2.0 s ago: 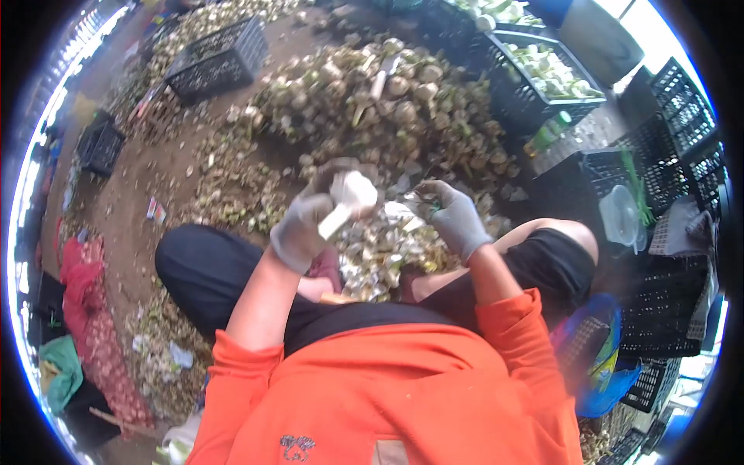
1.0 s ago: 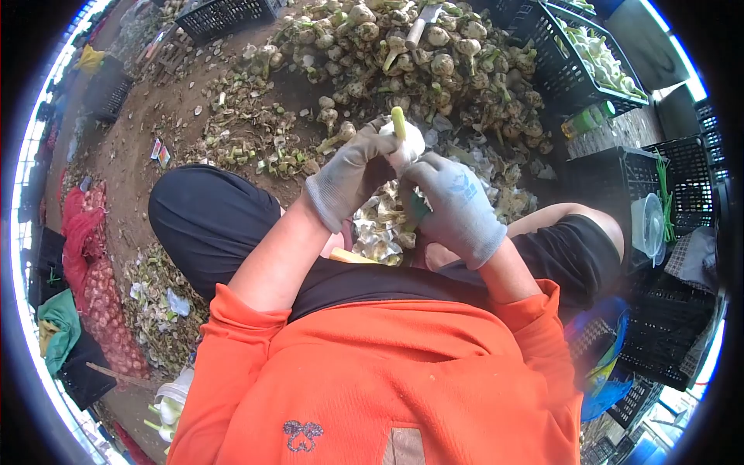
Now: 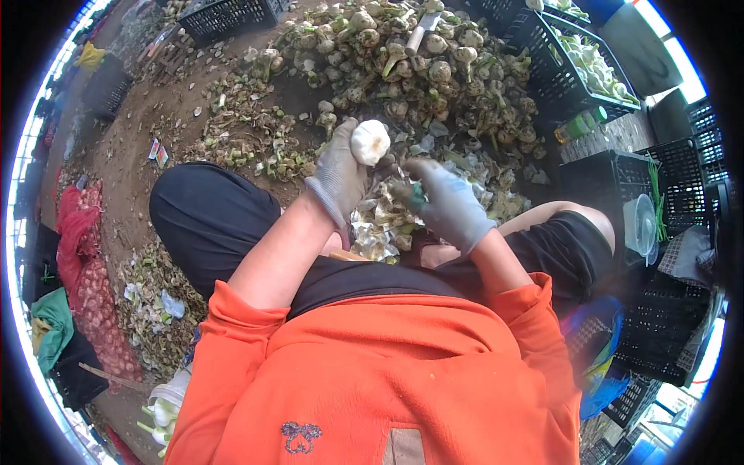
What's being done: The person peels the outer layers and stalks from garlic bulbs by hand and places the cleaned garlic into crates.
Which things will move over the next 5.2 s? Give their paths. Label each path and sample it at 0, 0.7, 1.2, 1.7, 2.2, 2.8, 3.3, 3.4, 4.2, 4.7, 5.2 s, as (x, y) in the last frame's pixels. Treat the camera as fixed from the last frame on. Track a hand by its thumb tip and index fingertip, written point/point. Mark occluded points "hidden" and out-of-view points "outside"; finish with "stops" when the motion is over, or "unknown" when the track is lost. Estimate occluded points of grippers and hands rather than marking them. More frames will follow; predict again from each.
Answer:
white garlic bulb with short pale stalk: (370, 142) (450, 132) (395, 127) (420, 144) (590, 27) hidden hidden hidden hidden hidden hidden
garlic bulb with long green stalk: (345, 133) (345, 133) (345, 133) (345, 133) (345, 133) (339, 127) (328, 82) (319, 70) (374, 147) (377, 136) (380, 131)
left hand: (349, 117)/(379, 127) (399, 126)/(412, 128) (376, 127)/(396, 123) (396, 137)/(406, 141) (266, 66)/(294, 61) (238, 32)/(258, 33) (281, 37)/(293, 46) (300, 43)/(308, 65) (375, 114)/(379, 136) (369, 119)/(382, 119) (385, 140)/(381, 118)
right hand: (399, 193)/(409, 176) (455, 140)/(443, 123) (404, 168)/(417, 125) (416, 152)/(418, 138) (486, 76)/(480, 74) (348, 130)/(353, 116) (339, 96)/(337, 66) (335, 89)/(328, 53) (385, 170)/(396, 175) (390, 168)/(374, 169) (399, 154)/(403, 139)

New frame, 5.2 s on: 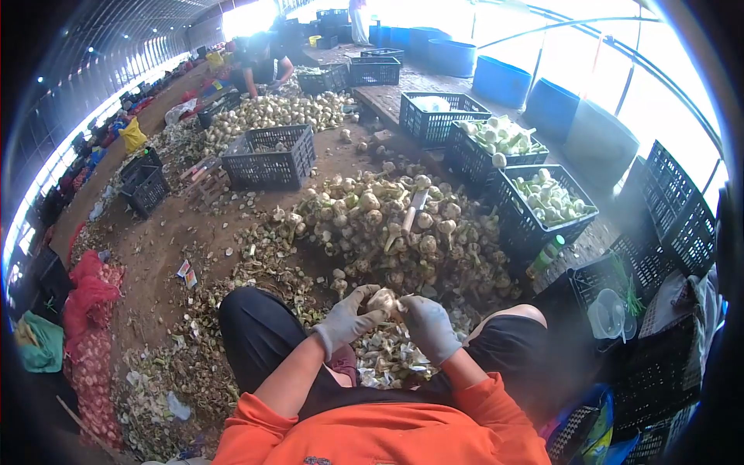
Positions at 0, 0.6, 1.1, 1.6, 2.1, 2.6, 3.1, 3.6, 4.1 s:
garlic bulb with long green stalk: (382, 303) (393, 313) (370, 290) (385, 304) (389, 301) (384, 299) (365, 298) (383, 312) (432, 279)
left hand: (385, 309)/(383, 293) (388, 324)/(397, 298) (348, 278)/(370, 277) (380, 297)/(390, 295) (379, 294)/(389, 294) (372, 285)/(392, 288) (354, 278)/(363, 286) (380, 298)/(382, 302) (348, 282)/(356, 276)
right hand: (394, 317)/(397, 307) (413, 303)/(414, 299) (424, 321)/(427, 316) (396, 318)/(397, 304) (395, 323)/(396, 318) (398, 311)/(399, 300) (372, 345)/(367, 342) (376, 322)/(386, 301) (429, 292)/(434, 266)

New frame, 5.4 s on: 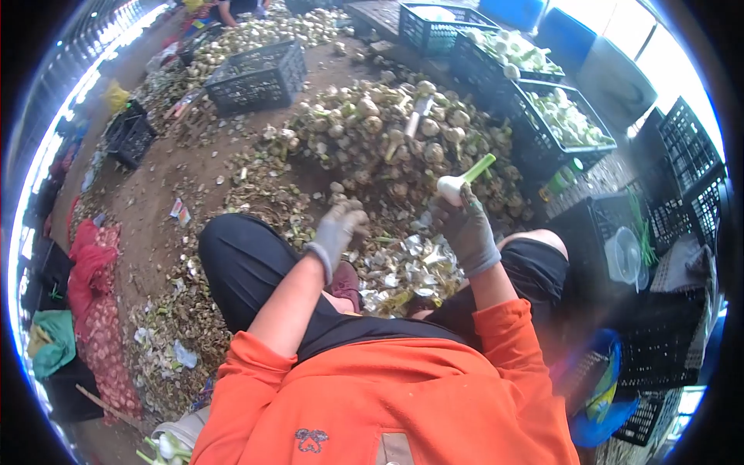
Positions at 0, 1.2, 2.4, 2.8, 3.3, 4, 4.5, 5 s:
garlic bulb with long green stalk: (453, 188) (370, 219) (402, 173) (428, 164) (406, 189) (397, 203) stops
left hand: (362, 212)/(362, 205) (363, 203)/(369, 201) (344, 187)/(362, 193) (360, 199)/(370, 199) (365, 207)/(371, 205) (383, 254)/(372, 239) (383, 256)/(373, 243) (383, 258)/(372, 245)
right hand: (471, 185)/(446, 185) (397, 242)/(406, 220) (422, 215)/(412, 216) (437, 204)/(429, 202) (423, 217)/(418, 217) (418, 223)/(411, 227) (413, 225)/(407, 227) (414, 227)/(407, 228)

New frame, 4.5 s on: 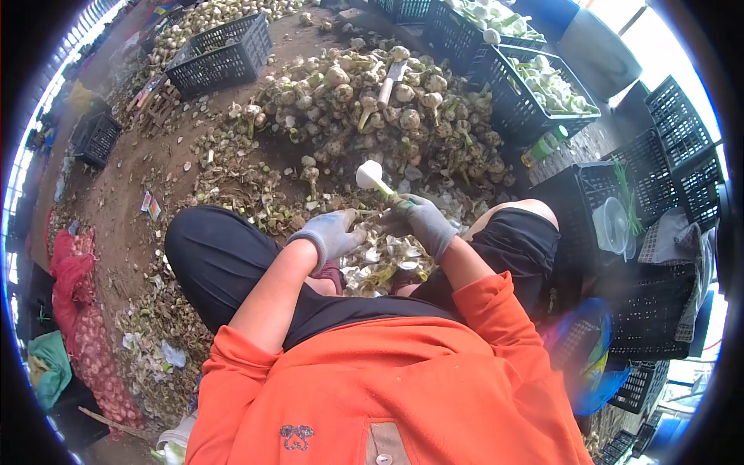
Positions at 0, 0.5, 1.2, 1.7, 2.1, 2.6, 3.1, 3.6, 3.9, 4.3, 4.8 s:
garlic bulb with long green stalk: (371, 176) (370, 177) (346, 178) (313, 134) (302, 135) (251, 128) (264, 124) (246, 106) (187, 105) (152, 128) (204, 91)
heap of garlic peels: (386, 256) (386, 256) (386, 256) (386, 256) (386, 256) (405, 228) (469, 238) (453, 224) (514, 250) (505, 250) (514, 303)
left hand: (363, 234)/(351, 219) (363, 236)/(350, 222) (335, 167)/(332, 164) (263, 114)/(271, 114) (258, 100)/(266, 99) (236, 115)/(245, 110) (261, 105)/(266, 103) (228, 103)/(238, 91) (175, 100)/(186, 100) (150, 126)/(153, 115) (201, 85)/(207, 76)
right hand: (394, 198)/(387, 200) (394, 200)/(386, 202) (384, 205)/(373, 205) (374, 223)/(379, 210) (366, 287)/(355, 282) (377, 256)/(371, 247) (448, 254)/(451, 249) (569, 164)/(577, 152) (476, 225)/(476, 224) (458, 241)/(461, 231) (479, 328)/(483, 320)

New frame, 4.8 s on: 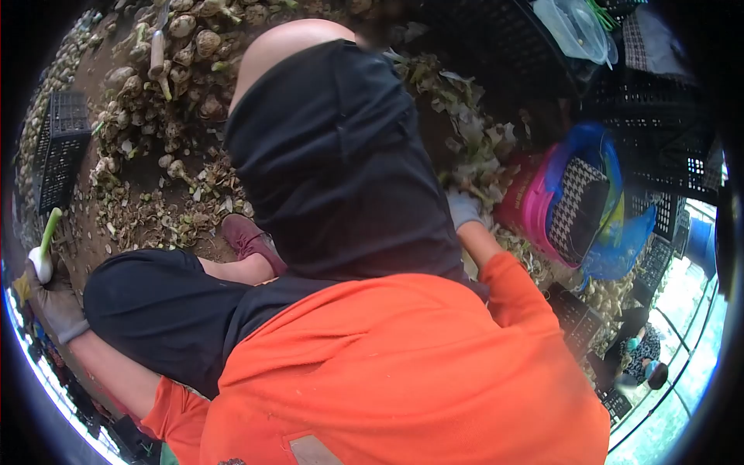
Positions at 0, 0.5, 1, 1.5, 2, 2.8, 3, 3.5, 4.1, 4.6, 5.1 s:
garlic bulb with long green stalk: (42, 262) (60, 296) (59, 307) (35, 226) (75, 223) (88, 292) (82, 281) (98, 216) (142, 17) outside (148, 5)
heap of garlic peels: (474, 157) (434, 85) (442, 89) (516, 128) hidden hidden hidden hidden hidden hidden hidden
left hand: (37, 266)/(34, 251) (62, 304)/(52, 291) (64, 315)/(51, 303) (27, 228)/(24, 214) (81, 231)/(60, 205) (103, 293)/(86, 270) (86, 298)/(69, 259) (88, 223)/(101, 186) (120, 165)/(116, 145) (128, 162)/(126, 145) (125, 177)/(122, 156)
right hand: (444, 206)/(447, 190) (288, 83)/(288, 74) (406, 90)/(406, 72) (460, 84)/(458, 75) unknown

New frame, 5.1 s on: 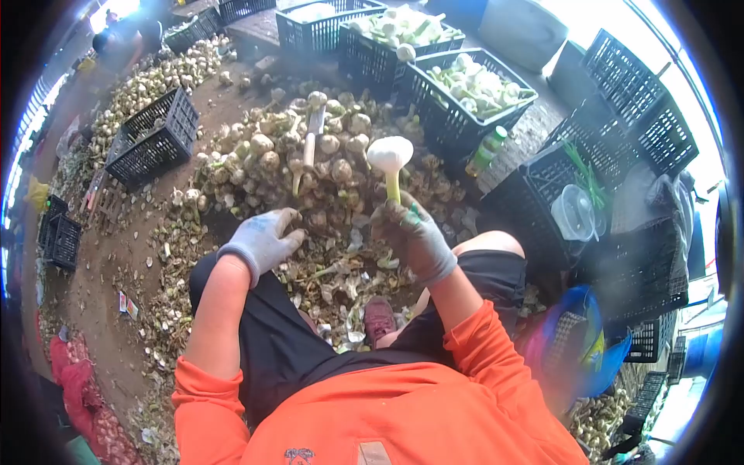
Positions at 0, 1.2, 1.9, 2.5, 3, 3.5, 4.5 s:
garlic bulb with long green stalk: (389, 156) (382, 0) hidden hidden hidden hidden hidden
garlic bulb with dry brown skin: hidden hidden hidden (307, 223) (322, 218) (324, 275) (266, 258)
left hand: (301, 238)/(296, 222) (277, 243)/(274, 228) (273, 250)/(268, 231) (265, 249)/(263, 234) (275, 237)/(267, 220) (312, 268)/(325, 255) (247, 252)/(263, 247)
right hand: (396, 205)/(383, 193) (397, 41)/(392, 42) (366, 249)/(367, 244) (317, 231)/(309, 216) (327, 222)/(330, 206) (337, 289)/(330, 255) (384, 239)/(384, 236)

